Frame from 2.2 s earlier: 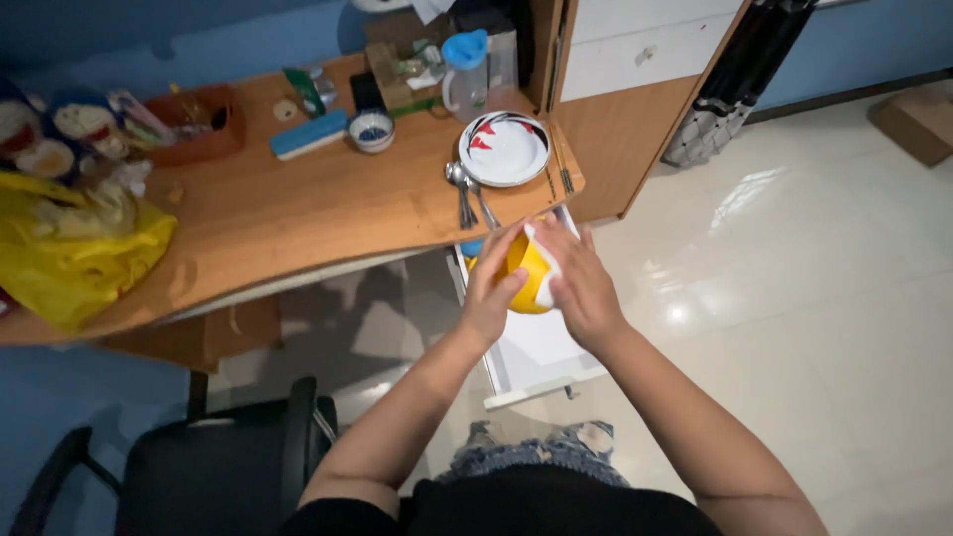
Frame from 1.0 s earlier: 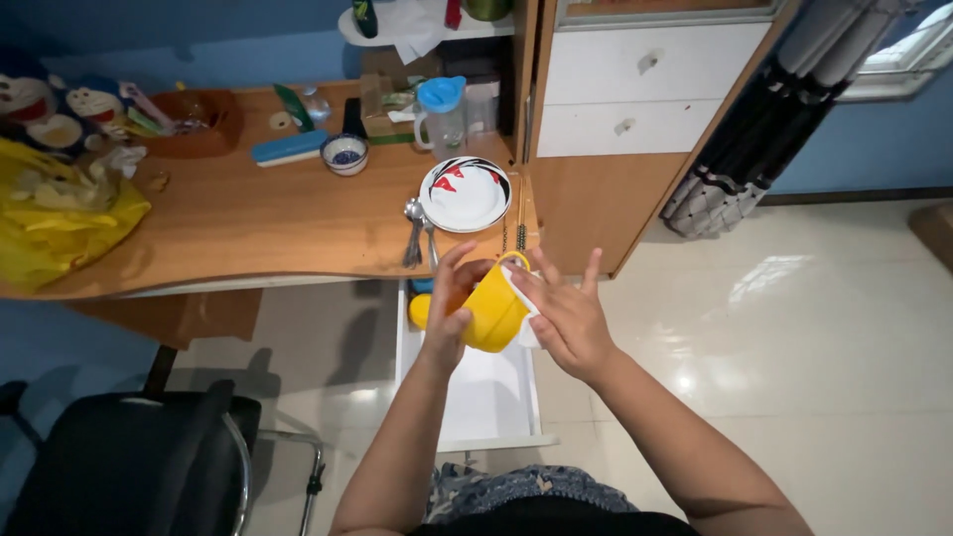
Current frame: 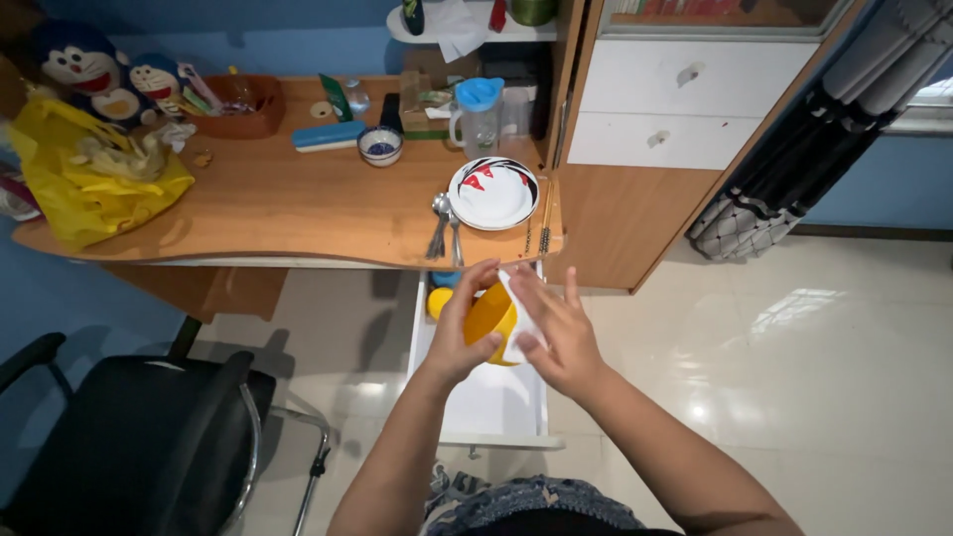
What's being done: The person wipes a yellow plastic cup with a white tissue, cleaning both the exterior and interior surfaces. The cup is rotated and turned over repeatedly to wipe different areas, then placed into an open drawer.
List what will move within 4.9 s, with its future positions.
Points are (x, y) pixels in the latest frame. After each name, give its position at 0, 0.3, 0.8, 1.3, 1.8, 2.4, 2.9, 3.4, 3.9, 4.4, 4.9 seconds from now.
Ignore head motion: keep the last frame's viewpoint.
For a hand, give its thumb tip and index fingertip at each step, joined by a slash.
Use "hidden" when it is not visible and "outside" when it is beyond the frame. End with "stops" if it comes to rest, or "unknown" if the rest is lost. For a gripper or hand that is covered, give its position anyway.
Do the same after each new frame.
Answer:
yellow plastic cup: (494, 320) (482, 318) (419, 305) (432, 297) (436, 296) (469, 280) (501, 278) (504, 280) (499, 266) (457, 270) (434, 267)
white tissue: (517, 317) (503, 313) (422, 300) (419, 297) (423, 296) (477, 270) (516, 267) (515, 268) (514, 256) (462, 258) (437, 253)
left hand: (502, 338)/(493, 259) (490, 331)/(488, 257) (423, 321)/(430, 253) (430, 307)/(445, 261) (433, 305)/(446, 265) (464, 288)/(473, 249) (502, 284)/(495, 249) (502, 278)/(496, 253) (501, 271)/(492, 236) (455, 268)/(464, 235) (441, 269)/(450, 233)
right hand: (520, 341)/(508, 284) (511, 326)/(489, 280) (425, 315)/(417, 263) (422, 298)/(421, 258) (420, 305)/(426, 265) (483, 267)/(473, 241) (521, 270)/(502, 247) (520, 282)/(504, 256) (517, 268)/(505, 240) (471, 260)/(453, 231) (447, 256)/(435, 221)

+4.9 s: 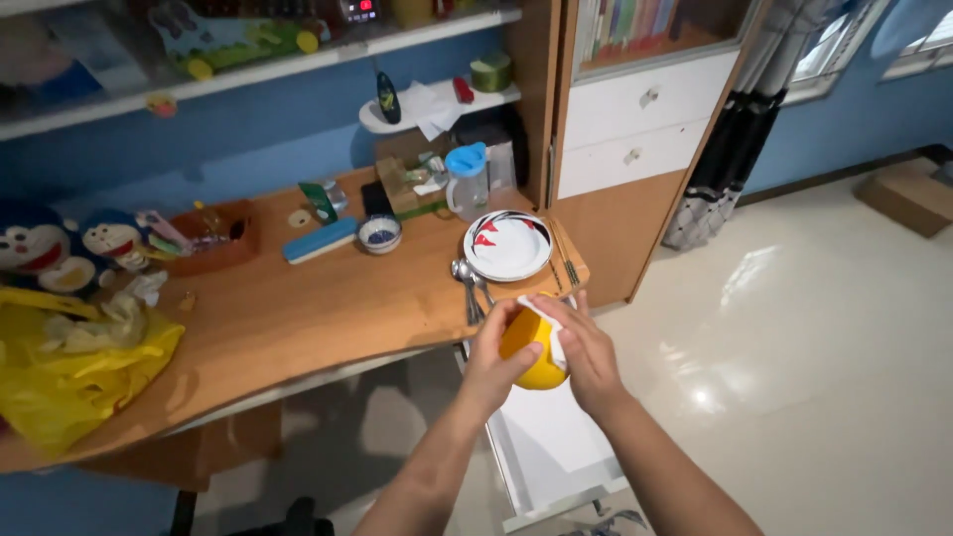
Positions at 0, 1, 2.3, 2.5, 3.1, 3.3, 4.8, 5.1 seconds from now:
yellow plastic cup: (532, 347) (513, 369) (542, 357) (548, 366) (549, 385) (535, 383) (525, 346) (539, 360)
white tissue: (552, 332) (532, 357) (572, 358) (577, 359) (573, 372) (552, 383) (538, 349) (555, 349)
left hand: (545, 347)/(531, 308) (521, 381)/(503, 339) (552, 376)/(533, 331) (555, 381)/(539, 338) (544, 392)/(533, 356) (529, 387)/(528, 360) (523, 345)/(524, 315) (538, 360)/(533, 324)
right hand: (568, 332)/(533, 300) (541, 351)/(514, 334) (576, 361)/(561, 327) (586, 356)/(560, 331) (583, 361)/(552, 344) (558, 390)/(543, 358) (541, 365)/(531, 330) (560, 343)/(539, 320)

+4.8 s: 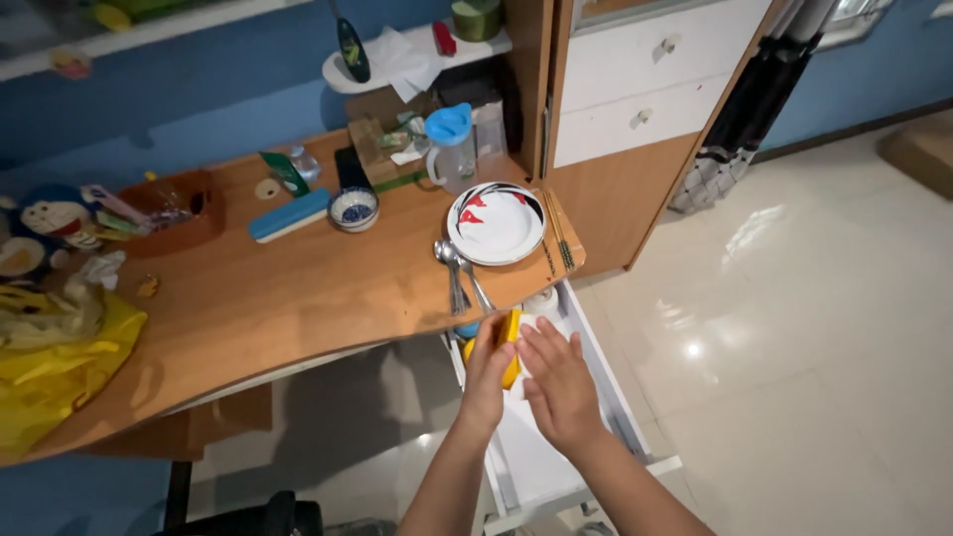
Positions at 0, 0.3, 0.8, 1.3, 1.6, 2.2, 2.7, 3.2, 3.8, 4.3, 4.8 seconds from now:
yellow plastic cup: (511, 350) (525, 366) (567, 356) (558, 366) (522, 363) (477, 347) (459, 352) (441, 394) (489, 387) (563, 336) (635, 319)
white tissue: (523, 362) (540, 363) (592, 343) (606, 370) (567, 384) (510, 373) (499, 378) (479, 395) (544, 367) (648, 318) (702, 318)
left hand: (508, 350)/(511, 315) (524, 367)/(521, 325) (577, 368)/(544, 320) (567, 370)/(518, 339) (511, 362)/(499, 343) (429, 354)/(469, 333) (403, 343)/(449, 319) (374, 382)/(422, 331) (438, 349)/(469, 336) (523, 306)/(549, 304) (579, 292)/(599, 287)
right hand: (526, 378)/(516, 342) (546, 357)/(524, 330) (601, 336)/(566, 316) (616, 376)/(573, 342) (573, 412)/(542, 374) (503, 415)/(518, 347) (489, 416)/(512, 340) (498, 426)/(472, 343) (561, 394)/(530, 309) (668, 343)/(633, 269) (710, 342)/(695, 277)

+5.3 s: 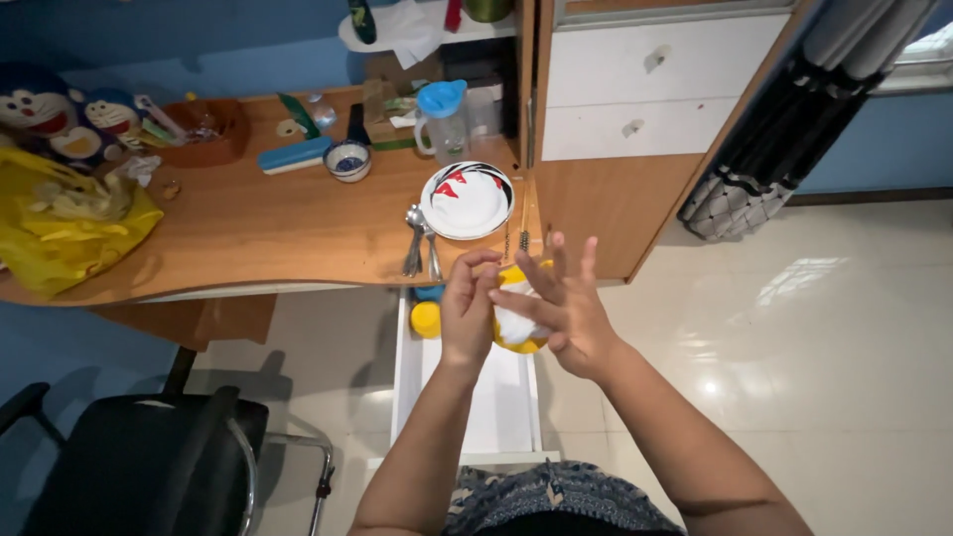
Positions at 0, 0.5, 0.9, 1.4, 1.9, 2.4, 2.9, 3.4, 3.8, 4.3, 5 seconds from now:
yellow plastic cup: (518, 308) (446, 275) (390, 287) (381, 288) (421, 300) (461, 299) (470, 316) (456, 323) (436, 319) (396, 296) (397, 286)
white tissue: (515, 313) (443, 274) (376, 282) (364, 281) (380, 281) (445, 281) (466, 289) (461, 292) (418, 294) (405, 280) (412, 305)
left hand: (486, 267)/(493, 253) (427, 287)/(411, 241) (384, 305)/(366, 263) (366, 305)/(364, 267) (401, 313)/(419, 286) (439, 306)/(456, 284) (446, 326)/(460, 304) (434, 334)/(448, 315) (412, 323)/(429, 303) (371, 300)/(390, 278) (362, 289)/(381, 268)
right hand: (551, 349)/(486, 300) (450, 285)/(447, 231) (381, 291)/(382, 260) (365, 339)/(357, 296) (396, 355)/(381, 299) (477, 316)/(449, 295) (507, 301)/(469, 293) (499, 295)/(459, 287) (460, 313)/(423, 294) (442, 285)/(404, 265) (379, 369)/(395, 314)

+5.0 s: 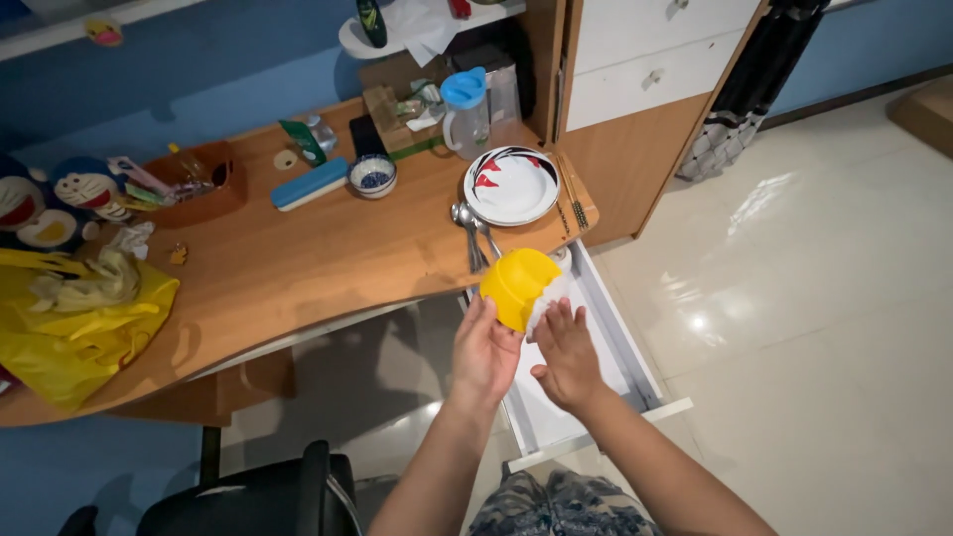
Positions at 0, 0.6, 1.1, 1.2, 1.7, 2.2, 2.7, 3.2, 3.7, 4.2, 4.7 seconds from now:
yellow plastic cup: (518, 287) (538, 294) (546, 258) (544, 255) (564, 291) (622, 276) (669, 269) (642, 265) (624, 272) (642, 274) (610, 294)
white tissue: (546, 302) (567, 268) (554, 285) (544, 273) (559, 268) (628, 255) (695, 243) (678, 243) (662, 264) (656, 280) (628, 315)
left hand: (486, 300)/(490, 274) (510, 307)/(519, 278) (510, 276)/(518, 256) (524, 278)/(531, 255) (559, 311)/(563, 284) (616, 307)/(624, 299) (670, 293)/(675, 284) (645, 295)/(647, 264) (615, 309)/(611, 279) (564, 313)/(626, 262) (542, 339)/(583, 298)
right hand: (530, 376)/(533, 316) (626, 280)/(569, 258) (538, 362)/(538, 297) (536, 361)/(529, 291) (627, 313)/(554, 264) (697, 305)/(614, 263) (770, 291)/(674, 245) (740, 301)/(663, 246) (723, 326)/(657, 277) (702, 352)/(651, 295) (665, 386)/(626, 328)

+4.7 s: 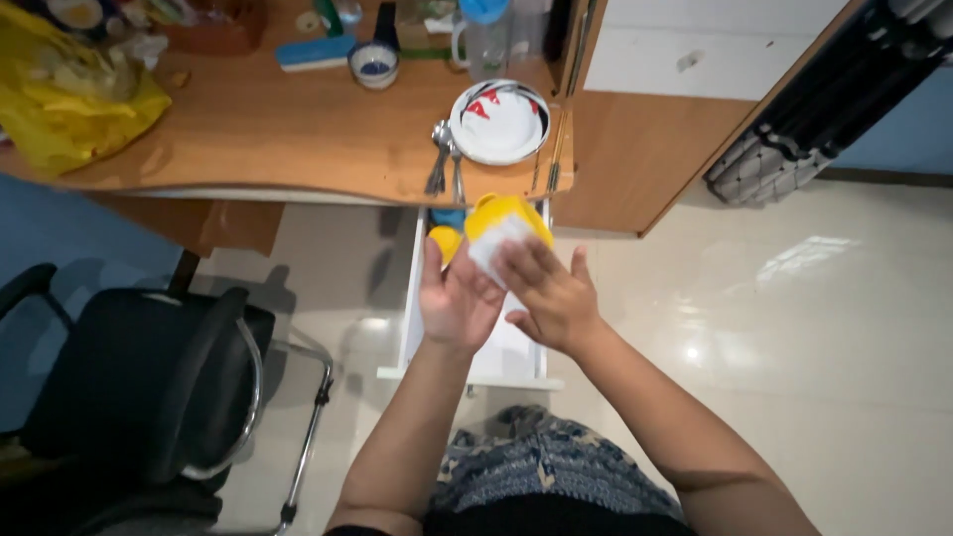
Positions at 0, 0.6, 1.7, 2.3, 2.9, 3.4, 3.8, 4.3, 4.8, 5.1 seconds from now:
yellow plastic cup: (506, 232) (416, 266) (377, 322) (481, 244) (511, 224) (482, 207) (434, 202) (415, 210) (417, 205) (454, 204)
white tissue: (499, 249) (429, 308) (415, 346) (482, 261) (502, 230) (469, 227) (423, 224) (408, 251) (428, 252) (441, 253)
left hand: (425, 249)/(480, 227) (369, 277)/(395, 263) (361, 271)/(376, 284) (433, 212)/(477, 224) (455, 199)/(504, 212) (436, 182)/(482, 202) (392, 169)/(439, 190) (399, 185)/(421, 186) (408, 195)/(433, 166) (446, 208)/(469, 164)
right hand: (504, 323)/(493, 260) (413, 374)/(441, 286) (424, 345)/(415, 321) (503, 283)/(491, 255) (515, 275)/(505, 228) (495, 253)/(465, 241) (450, 260)/(425, 226) (380, 280)/(406, 222) (388, 289)/(422, 243) (498, 259)/(443, 240)

